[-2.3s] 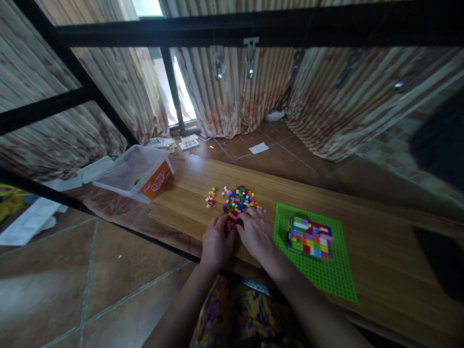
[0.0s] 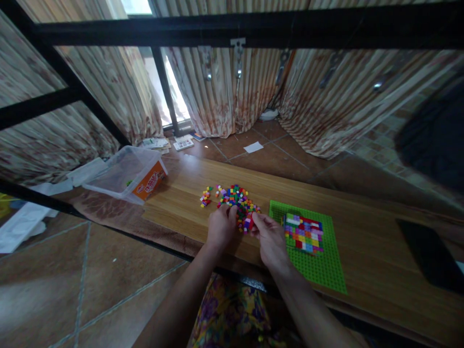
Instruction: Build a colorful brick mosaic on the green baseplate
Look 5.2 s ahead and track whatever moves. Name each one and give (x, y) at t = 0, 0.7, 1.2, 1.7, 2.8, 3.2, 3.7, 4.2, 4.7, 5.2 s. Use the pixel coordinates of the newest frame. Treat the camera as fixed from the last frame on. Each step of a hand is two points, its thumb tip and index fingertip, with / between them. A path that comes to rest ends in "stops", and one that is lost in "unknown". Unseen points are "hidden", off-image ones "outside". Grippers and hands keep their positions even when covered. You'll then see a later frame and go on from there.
long red brick: (252, 222) (254, 224) (255, 226) (272, 263) (322, 249) (319, 241) (309, 228) stops
left hand: (234, 206)/(234, 218) (249, 214)/(251, 230) (235, 213)/(235, 228) (239, 215)/(231, 216) (249, 220)/(237, 200) (246, 218)/(239, 203) (246, 218)/(238, 205) (245, 217)/(238, 207) (255, 224)/(253, 212) (302, 237)/(306, 232)
right hand: (254, 213)/(252, 219) (253, 213)/(249, 222) (261, 216)/(258, 227) (274, 257)/(272, 261) (328, 254)/(327, 252) (327, 252)/(324, 250) (309, 236)/(310, 239) (311, 236)/(309, 234) (308, 236)/(311, 237) (310, 236)/(310, 241)

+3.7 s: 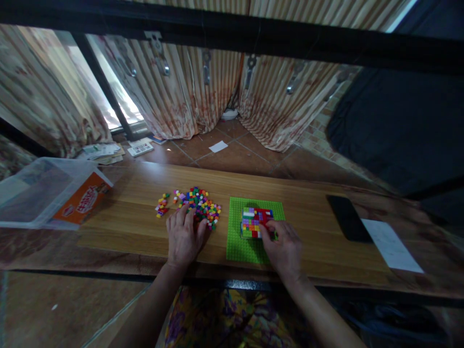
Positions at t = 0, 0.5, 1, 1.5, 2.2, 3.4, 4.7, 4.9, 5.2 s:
long white brick: (183, 228) (183, 228) (183, 228) (183, 228) (183, 228) (185, 228) (191, 229) (210, 231) (237, 228)
left hand: (205, 221)/(197, 210) (205, 221)/(198, 212) (213, 227)/(210, 215) (257, 229)/(260, 223) (258, 228)/(262, 222) (201, 240)/(206, 230) (195, 235)/(193, 240) (212, 239)/(209, 239) (234, 232)/(238, 230)
right hand: (262, 226)/(264, 229) (263, 226)/(262, 225) (262, 227)/(265, 226) (263, 226)/(265, 231) (271, 223)/(268, 219) (284, 243)/(281, 232) (298, 232)/(294, 228) stops

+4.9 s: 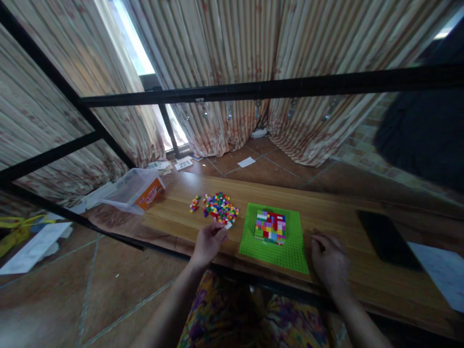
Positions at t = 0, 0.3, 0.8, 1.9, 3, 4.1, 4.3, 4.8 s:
long white brick: (228, 225) (252, 227) (253, 224) hidden (262, 218) stops
left hand: (228, 228)/(226, 230) (247, 227)/(251, 226) (249, 223)/(251, 224) (257, 217)/(259, 220) (201, 220)/(203, 216) (258, 216)/(265, 215) (268, 215)/(274, 217) (270, 216)/(275, 214)

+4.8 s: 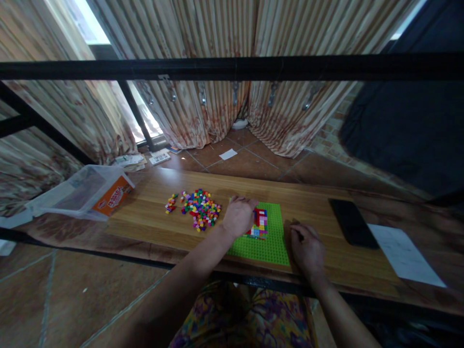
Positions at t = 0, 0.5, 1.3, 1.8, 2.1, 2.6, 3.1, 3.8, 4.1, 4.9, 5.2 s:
left hand: (251, 213)/(257, 209) (253, 213)/(252, 217) (248, 215)/(253, 210) (199, 237)/(204, 236) (199, 234)/(203, 231) (212, 226)/(214, 225) (246, 214)/(248, 214) (254, 211)/(256, 214) (253, 211)/(255, 211) (255, 219)/(257, 216) (220, 224)/(226, 213)

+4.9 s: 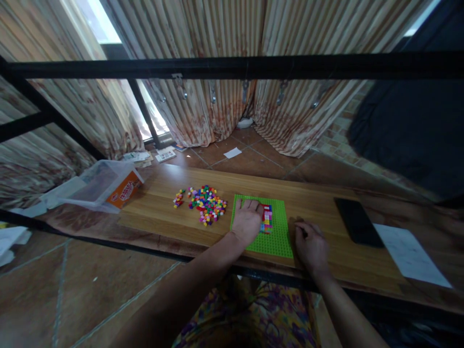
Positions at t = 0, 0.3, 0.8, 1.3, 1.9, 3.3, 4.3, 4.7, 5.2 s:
left hand: (260, 214)/(262, 211) (226, 218)/(232, 207) (204, 228)/(207, 220) (208, 225)/(214, 222) (226, 218)/(231, 217) (207, 222)/(209, 220) (196, 194)/(197, 191) (199, 202)/(200, 195) (186, 191)/(190, 185)

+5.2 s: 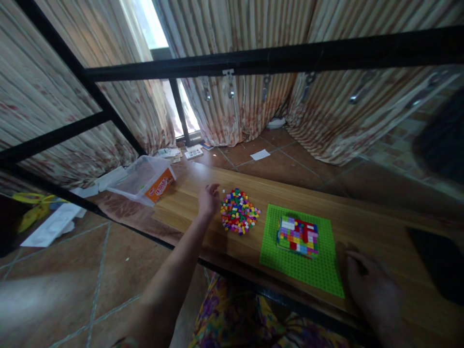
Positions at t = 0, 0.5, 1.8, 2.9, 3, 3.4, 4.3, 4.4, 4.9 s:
small white brick: (223, 191) hidden (292, 224) hidden hidden hidden hidden hidden hidden
left hand: (216, 193)/(220, 187) (223, 194)/(226, 196) (289, 229)/(293, 227) (277, 233)/(280, 234) (275, 233)/(278, 234) (239, 235)/(241, 236) (223, 235)/(227, 234) stops
right hand: (351, 259)/(348, 255) (350, 257)/(346, 253) (351, 256)/(343, 252) (352, 256)/(343, 253) (353, 256)/(344, 253) (352, 257)/(345, 254) (249, 243)/(241, 240) (236, 232)/(228, 230) (228, 224)/(224, 227)

